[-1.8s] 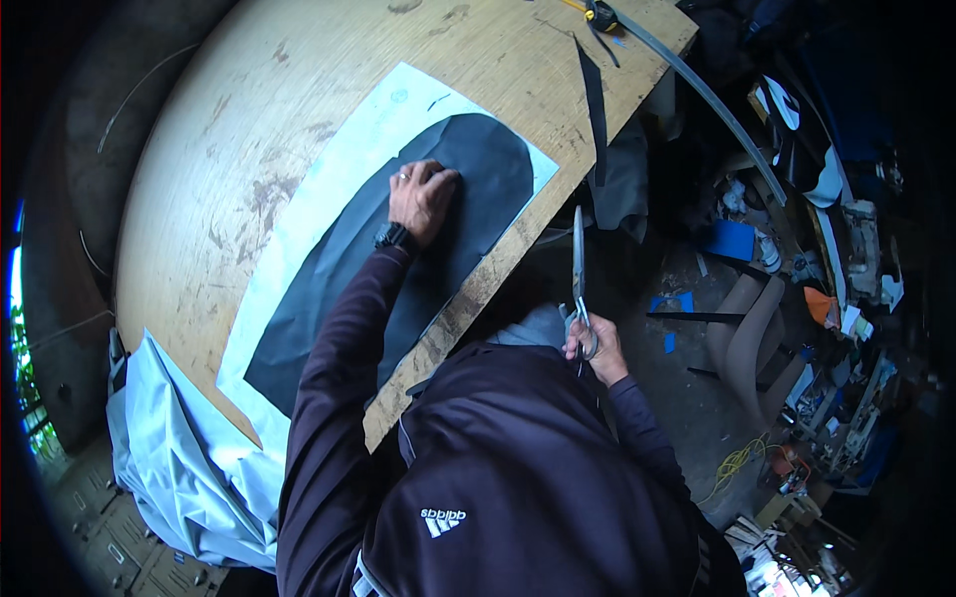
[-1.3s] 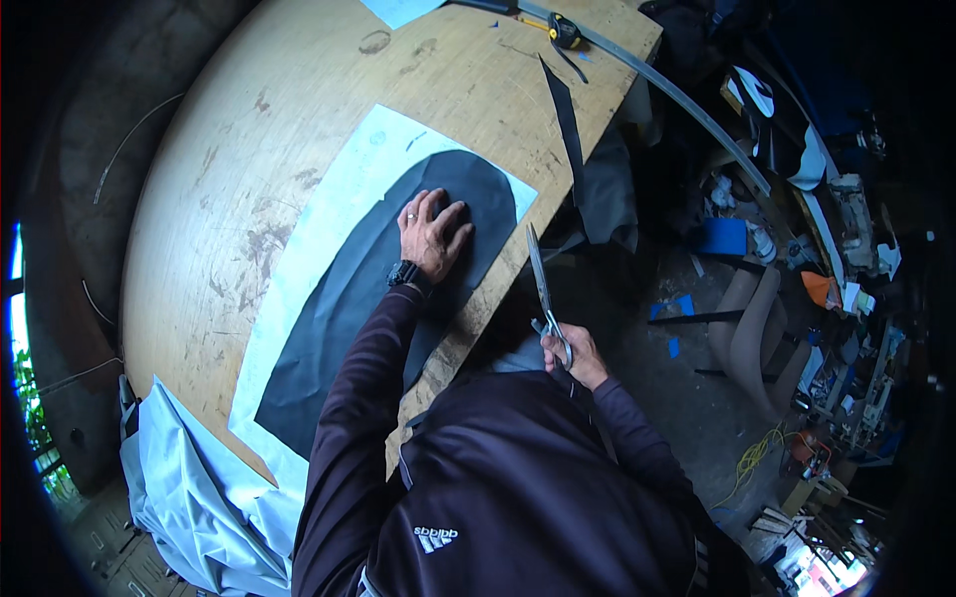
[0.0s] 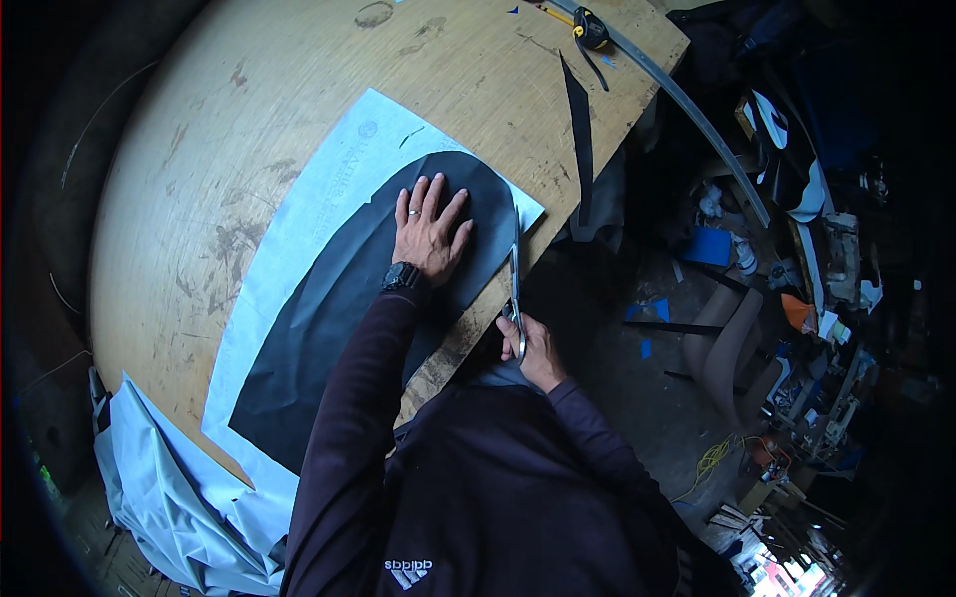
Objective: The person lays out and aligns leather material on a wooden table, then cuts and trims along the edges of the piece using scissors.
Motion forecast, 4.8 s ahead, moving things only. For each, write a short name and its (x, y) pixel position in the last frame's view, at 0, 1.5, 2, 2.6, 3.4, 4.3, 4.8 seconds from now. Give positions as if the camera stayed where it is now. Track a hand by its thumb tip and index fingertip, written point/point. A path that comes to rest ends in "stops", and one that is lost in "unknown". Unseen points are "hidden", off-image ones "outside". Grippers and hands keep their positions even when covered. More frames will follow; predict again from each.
large metal scissors: (515, 291) (518, 289) (521, 291) (529, 277) (545, 260) (551, 235) (544, 223)
right hand: (499, 318)/(510, 338) (510, 313)/(508, 335) (506, 317)/(510, 334) (514, 303)/(525, 320) (545, 293)/(560, 306) (562, 268)/(587, 271) (556, 255)/(582, 261)

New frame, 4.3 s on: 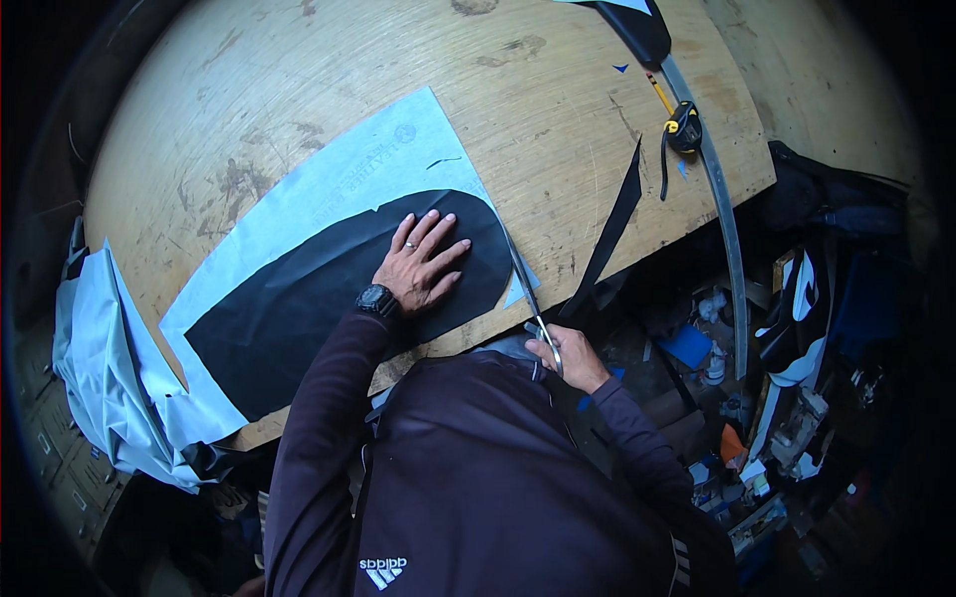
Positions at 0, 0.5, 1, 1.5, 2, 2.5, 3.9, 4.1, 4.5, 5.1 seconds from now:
large metal scissors: (533, 306) (533, 292) (535, 278) (540, 269) (549, 255) (556, 241) (551, 234) (551, 225) (534, 208) (513, 196)
right hand: (526, 343)/(548, 352) (527, 329)/(548, 341) (532, 316)/(548, 325) (538, 303)/(559, 314) (550, 290)/(575, 292) (562, 274)/(589, 268) (558, 267)/(571, 253) (559, 260)/(573, 246) (555, 245)/(584, 221) (541, 234)/(574, 204)

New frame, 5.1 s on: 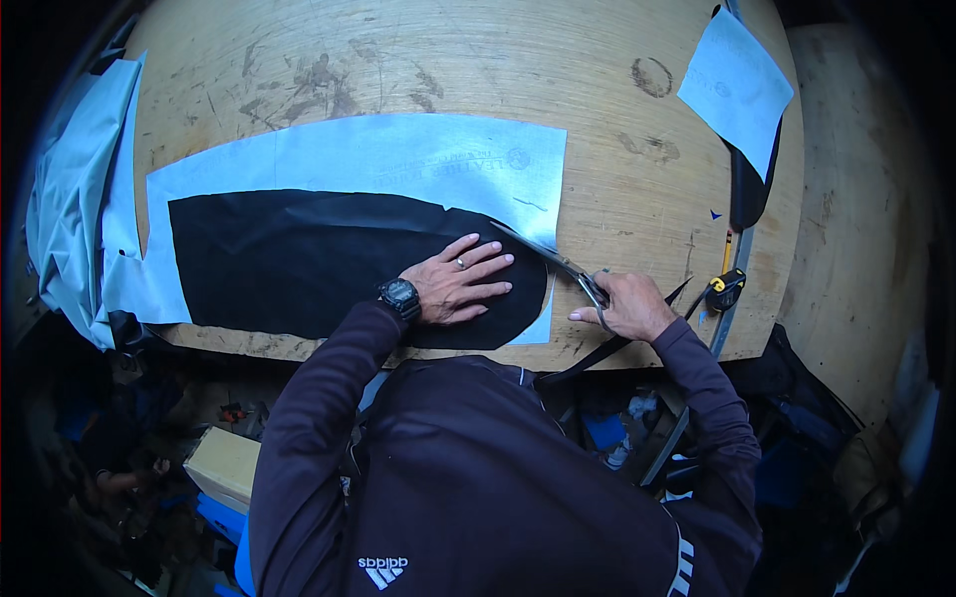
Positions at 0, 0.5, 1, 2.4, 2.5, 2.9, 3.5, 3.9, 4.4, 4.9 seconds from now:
large metal scissors: (566, 266) (558, 254) (557, 249) (514, 225) (518, 223) (495, 218) (477, 208) (465, 209) (450, 205) (427, 198)
right hand: (573, 315)/(609, 301) (572, 302)/(607, 283) (571, 301)/(607, 277) (534, 272)/(574, 248) (537, 266)/(577, 245) (516, 263)/(559, 240) (500, 254)/(544, 230) (481, 260)/(530, 225) (469, 253)/(514, 220) (449, 248)/(492, 212)

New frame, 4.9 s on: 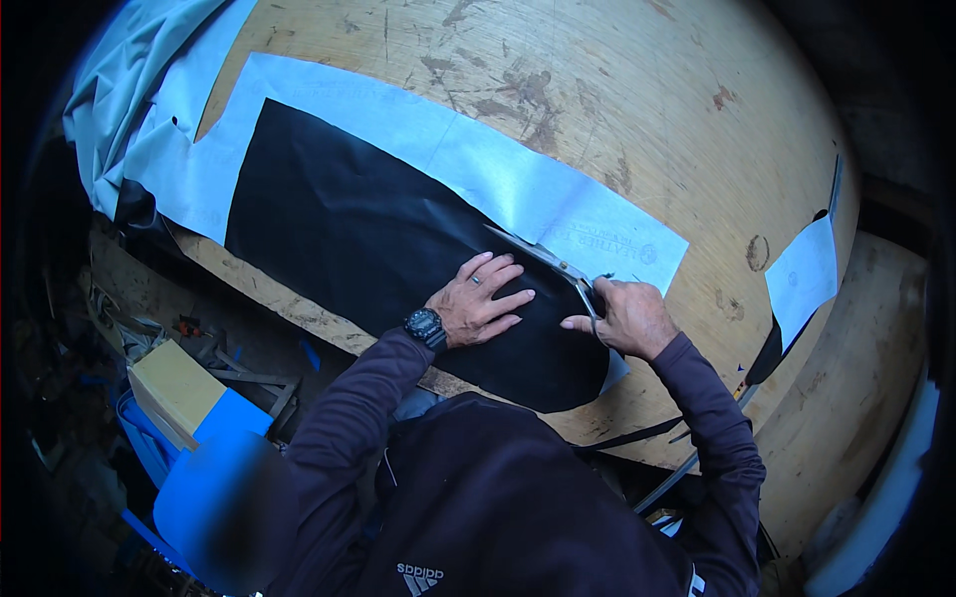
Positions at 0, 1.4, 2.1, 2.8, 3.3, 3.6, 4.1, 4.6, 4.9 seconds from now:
large metal scissors: (562, 266) (572, 256) (526, 238) (517, 227) (508, 218) (474, 200) (458, 189) (436, 178) (443, 175)
left hand: (513, 318)/(532, 293) (379, 191)/(379, 167) unknown
right hand: (569, 323)/(607, 305) (561, 288)/(601, 279) (528, 291)/(574, 276) (515, 272)/(562, 261) (505, 265)/(553, 253) (479, 253)/(530, 242) (461, 238)/(513, 228) (443, 228)/(494, 212) (446, 226)/(497, 209)

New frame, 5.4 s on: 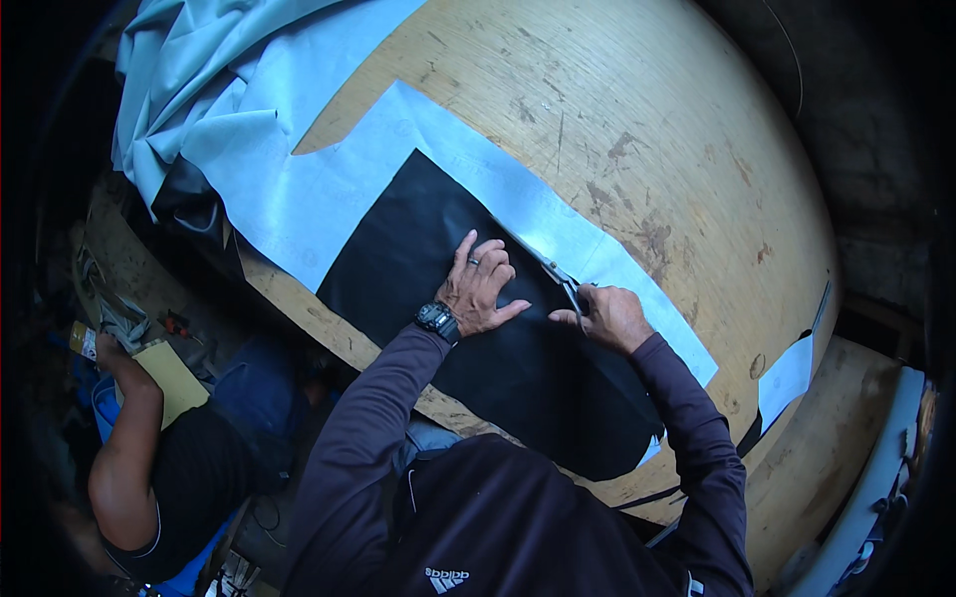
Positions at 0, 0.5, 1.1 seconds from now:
large metal scissors: (548, 267) (536, 253) (527, 247)
right hand: (551, 317)/(589, 307) (540, 306)/(581, 295) (528, 293)/(568, 289)

